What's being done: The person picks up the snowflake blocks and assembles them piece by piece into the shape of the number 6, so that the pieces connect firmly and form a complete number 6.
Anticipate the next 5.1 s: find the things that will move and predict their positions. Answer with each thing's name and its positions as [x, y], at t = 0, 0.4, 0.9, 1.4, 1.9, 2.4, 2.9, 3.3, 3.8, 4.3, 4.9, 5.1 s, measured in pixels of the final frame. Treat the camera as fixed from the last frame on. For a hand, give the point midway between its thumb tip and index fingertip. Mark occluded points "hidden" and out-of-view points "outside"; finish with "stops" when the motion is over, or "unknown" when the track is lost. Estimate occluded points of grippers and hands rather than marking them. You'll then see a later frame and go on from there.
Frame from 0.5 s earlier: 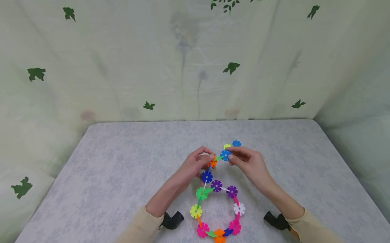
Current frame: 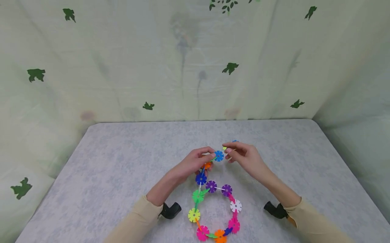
light blue snowflake block: [219, 156] [217, 156] [215, 156] [214, 157] [214, 156] [214, 156] [213, 155] stops
blue snowflake block: [235, 142] [235, 142] [236, 144] [240, 145] [231, 152] [222, 156] [218, 155] stops
left hand: [211, 157] [208, 157] [207, 158] [206, 158] [206, 157] [207, 156] [205, 155] stops
right hand: [220, 149] [233, 141] [229, 144] [233, 143] [226, 151] [219, 158] [215, 158] [220, 157] [230, 150] [230, 152] [229, 150] [225, 150]

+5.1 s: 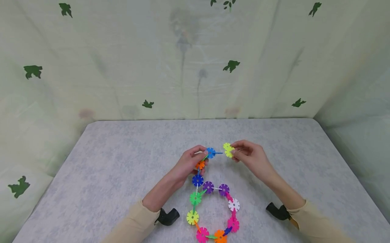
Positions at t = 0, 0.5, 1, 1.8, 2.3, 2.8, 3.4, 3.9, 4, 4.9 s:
light blue snowflake block: [210, 153] [209, 152] [208, 150] [209, 151] [209, 153] [207, 156] [202, 154] [202, 158] stops
blue snowflake block: [218, 153] [217, 152] [217, 151] [218, 153] [216, 154] [214, 155] [210, 155] stops
yellow snowflake block: [230, 153] [226, 152] [226, 152] [226, 153] [224, 154] [222, 156] [217, 155] stops
yellow snowflake block: [227, 146] [227, 146] [227, 146] [227, 146] [227, 146] [227, 146] [230, 152] [228, 155] [227, 154] [226, 153]
right hand: [226, 150] [222, 149] [223, 149] [223, 152] [223, 148] [223, 145] [224, 150] [223, 154] [223, 154] [217, 156]

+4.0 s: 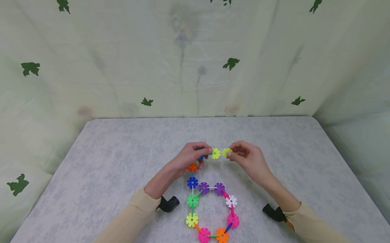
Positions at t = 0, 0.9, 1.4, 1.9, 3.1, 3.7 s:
multicolored snowflake block assembly: [204, 188] [206, 189] [206, 188] [206, 183] [207, 168] hidden
light blue snowflake block: [201, 157] [203, 157] [201, 156] [202, 151] [205, 143] hidden
blue snowflake block: [209, 153] [209, 154] [207, 152] [208, 148] [210, 141] hidden
yellow snowflake block: [216, 154] [217, 152] [215, 151] [215, 146] [217, 141] hidden
yellow snowflake block: [227, 153] [225, 151] [224, 150] [223, 146] [223, 139] hidden
left hand: [207, 151] [207, 151] [199, 151] [199, 147] [200, 138] unknown
right hand: [222, 152] [217, 154] [214, 190] [216, 185] [216, 170] unknown

